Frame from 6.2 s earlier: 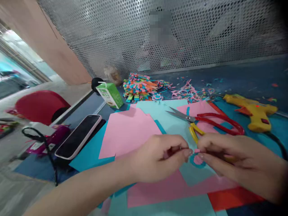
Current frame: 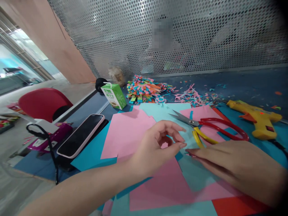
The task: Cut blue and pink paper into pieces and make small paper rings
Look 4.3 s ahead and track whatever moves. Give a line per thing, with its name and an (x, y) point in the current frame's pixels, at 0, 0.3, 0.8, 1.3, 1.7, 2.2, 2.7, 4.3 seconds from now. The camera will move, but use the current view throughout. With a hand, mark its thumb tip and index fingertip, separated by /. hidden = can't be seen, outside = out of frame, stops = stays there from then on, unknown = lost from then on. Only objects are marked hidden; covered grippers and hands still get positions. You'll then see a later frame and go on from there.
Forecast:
small blue and pink paper ring: (183, 151) (182, 158) (182, 158) (182, 158) hidden hidden hidden hidden
left hand: (189, 145)/(181, 133) (196, 151)/(182, 133) (193, 150)/(182, 137) (192, 153)/(186, 140) (197, 155)/(194, 143) (198, 157)/(200, 140) (201, 157)/(203, 146) (199, 163)/(205, 150)
right hand: (202, 159)/(190, 159) (199, 170)/(191, 160) (196, 167)/(180, 154) (202, 157)/(185, 153) (199, 154)/(185, 145) (217, 154)/(202, 149) (219, 155)/(208, 153) (228, 149)/(208, 142)

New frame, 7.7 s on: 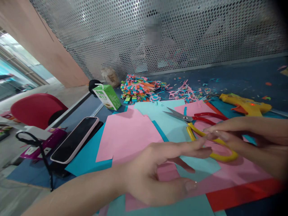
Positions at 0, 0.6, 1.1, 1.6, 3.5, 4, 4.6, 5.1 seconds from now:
left hand: (194, 195)/(220, 143) (190, 191)/(208, 132) (197, 196)/(218, 145) (181, 171)/(208, 170) (197, 190)/(213, 180) (200, 189)/(212, 181) (200, 188)/(209, 180) (197, 189)/(205, 182)
right hand: (227, 132)/(214, 128) (210, 143)/(205, 135) (210, 145)/(202, 139) (210, 137)/(203, 131) unknown

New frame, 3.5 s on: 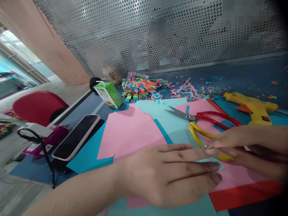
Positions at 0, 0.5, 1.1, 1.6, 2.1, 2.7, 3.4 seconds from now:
left hand: (201, 190)/(218, 180) (204, 188)/(216, 181) (204, 188)/(213, 180) (201, 189)/(209, 182) (177, 155)/(192, 144) (166, 144)/(179, 129) (163, 145)/(178, 121)

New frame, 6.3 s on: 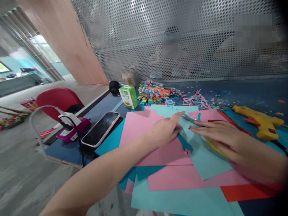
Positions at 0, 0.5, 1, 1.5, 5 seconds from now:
left hand: (175, 131)/(183, 114) (179, 132)/(188, 116) (189, 129)/(185, 110) (196, 130)/(191, 109) (191, 126)/(181, 109)
right hand: (207, 139)/(190, 133) (202, 141)/(188, 138) unknown

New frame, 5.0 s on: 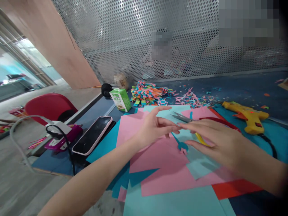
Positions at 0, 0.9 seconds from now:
left hand: (181, 127)/(172, 110) (182, 119)/(179, 111)
right hand: (188, 139)/(180, 128) (191, 129)/(188, 132)

